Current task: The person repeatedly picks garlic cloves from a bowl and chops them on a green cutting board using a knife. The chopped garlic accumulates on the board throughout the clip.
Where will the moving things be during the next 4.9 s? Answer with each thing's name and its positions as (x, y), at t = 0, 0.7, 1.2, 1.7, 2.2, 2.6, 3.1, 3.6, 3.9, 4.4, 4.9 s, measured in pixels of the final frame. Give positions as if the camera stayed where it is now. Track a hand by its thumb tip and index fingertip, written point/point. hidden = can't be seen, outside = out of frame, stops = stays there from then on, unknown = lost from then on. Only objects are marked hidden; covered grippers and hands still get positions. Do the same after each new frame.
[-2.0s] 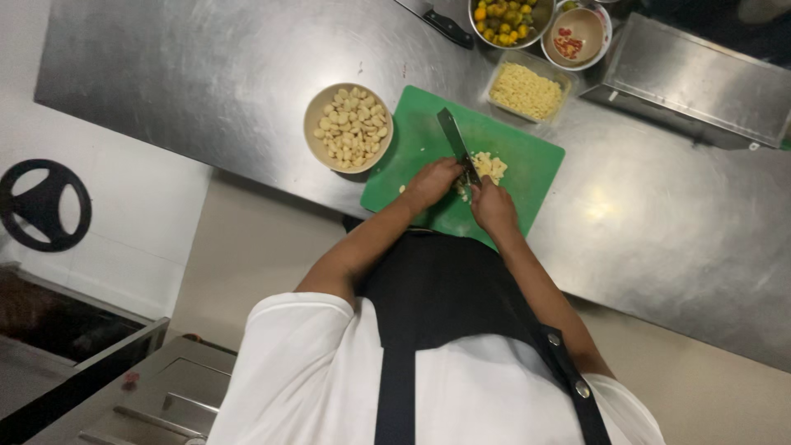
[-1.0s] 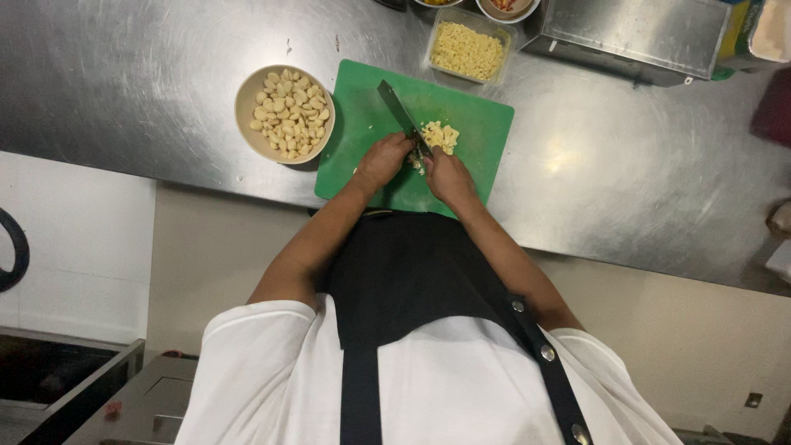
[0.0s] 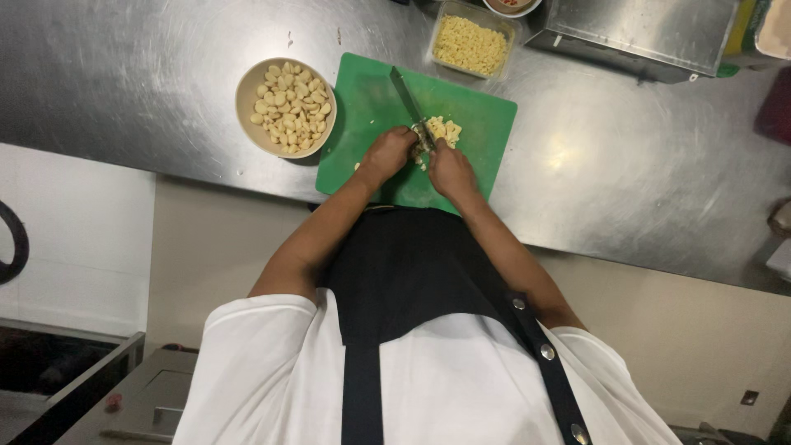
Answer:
left hand: (409, 147)/(411, 143) (409, 146)/(411, 142) (370, 143)/(375, 136) (394, 151)/(401, 146) (406, 148)/(409, 146) (404, 149)/(410, 144) (405, 150)/(414, 144) (403, 150)/(409, 147) (402, 150)/(410, 147) (401, 152)/(408, 150) (322, 97)/(288, 66)

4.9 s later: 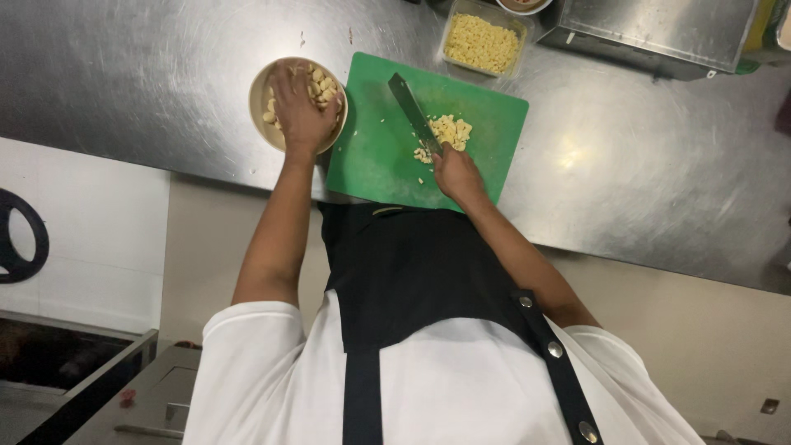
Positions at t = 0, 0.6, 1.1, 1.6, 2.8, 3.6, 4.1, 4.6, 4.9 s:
black-handled kitchen knife: (417, 116) (410, 152) (409, 163) (433, 128) (427, 113) (422, 113) (420, 117) (427, 117) (420, 127)
handful of peeled garlic cloves: hidden hidden (285, 92) (367, 111) (366, 134) stops
left hand: (333, 97)/(300, 65) (327, 95)/(303, 71) (291, 82)/(287, 80) (375, 109)/(373, 101) (417, 141)/(428, 135) (414, 141)/(424, 136) (405, 147)/(416, 142) stops
right hand: (434, 155)/(442, 151) (436, 184)/(441, 182) (440, 191)/(444, 187) (452, 165)/(459, 164) (448, 156)/(453, 155) (444, 157)/(449, 155) (448, 164)/(444, 157) (450, 169)/(448, 161) (443, 168)/(443, 163)

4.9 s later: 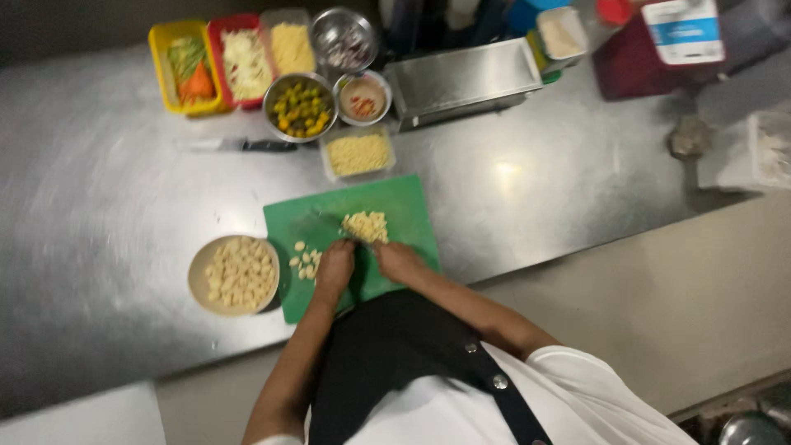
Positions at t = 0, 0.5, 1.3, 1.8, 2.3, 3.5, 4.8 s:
left hand: (348, 251)/(353, 244) (344, 251)/(350, 241) (319, 243)/(321, 238) (334, 246)/(341, 239) (345, 251)/(351, 241) stops

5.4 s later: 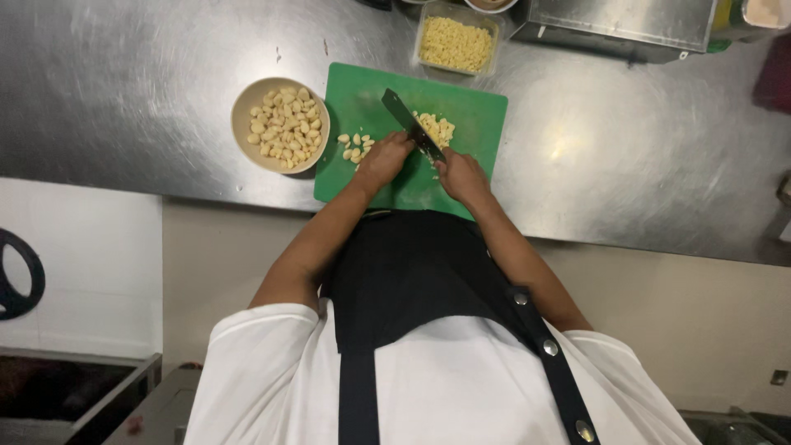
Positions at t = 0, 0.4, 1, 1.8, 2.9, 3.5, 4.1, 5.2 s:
black-handled kitchen knife: (414, 127) (413, 120) (413, 122) (405, 119) stops
left hand: (402, 152)/(411, 146) (405, 147)/(413, 139) (382, 141)/(387, 139) (402, 151)/(408, 147) (404, 148)/(410, 141) (401, 150)/(406, 148) (403, 150)/(406, 143) (393, 146)/(402, 143)

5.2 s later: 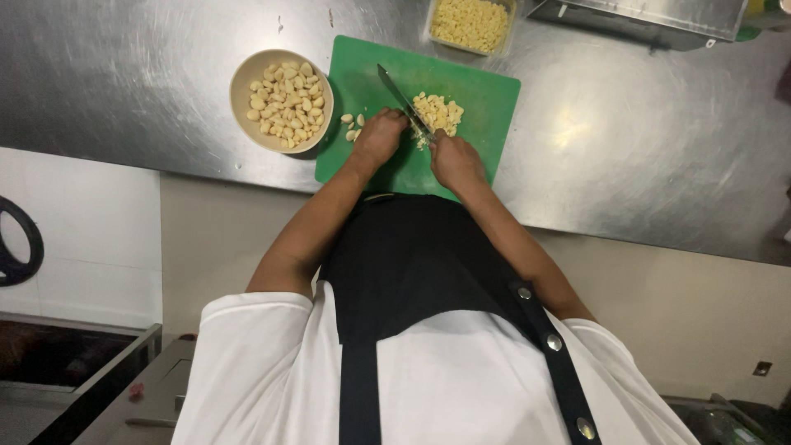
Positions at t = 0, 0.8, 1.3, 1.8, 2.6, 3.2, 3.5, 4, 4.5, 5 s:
left hand: (396, 133)/(404, 130) (398, 135)/(407, 131) (398, 135)/(409, 127) (398, 136)/(406, 131) (402, 133)/(408, 125) (403, 133)/(409, 128) (401, 134)/(409, 129) (402, 134)/(410, 129) (400, 137)/(409, 132) (365, 123)/(369, 118)

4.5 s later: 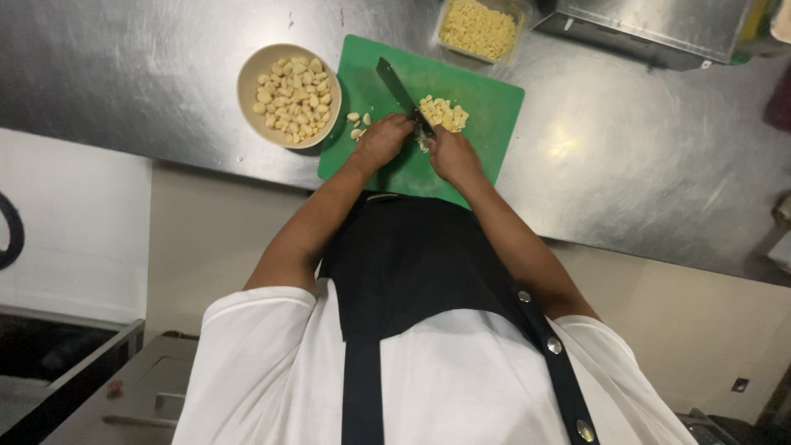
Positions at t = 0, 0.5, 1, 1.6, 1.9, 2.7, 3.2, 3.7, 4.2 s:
left hand: (401, 135)/(410, 130) (366, 120)/(370, 115) (406, 132)/(412, 127) (407, 133)/(414, 130) (406, 132)/(414, 127) (405, 137)/(415, 131) (405, 137)/(414, 131) (402, 135)/(407, 131) (365, 130)/(373, 116)

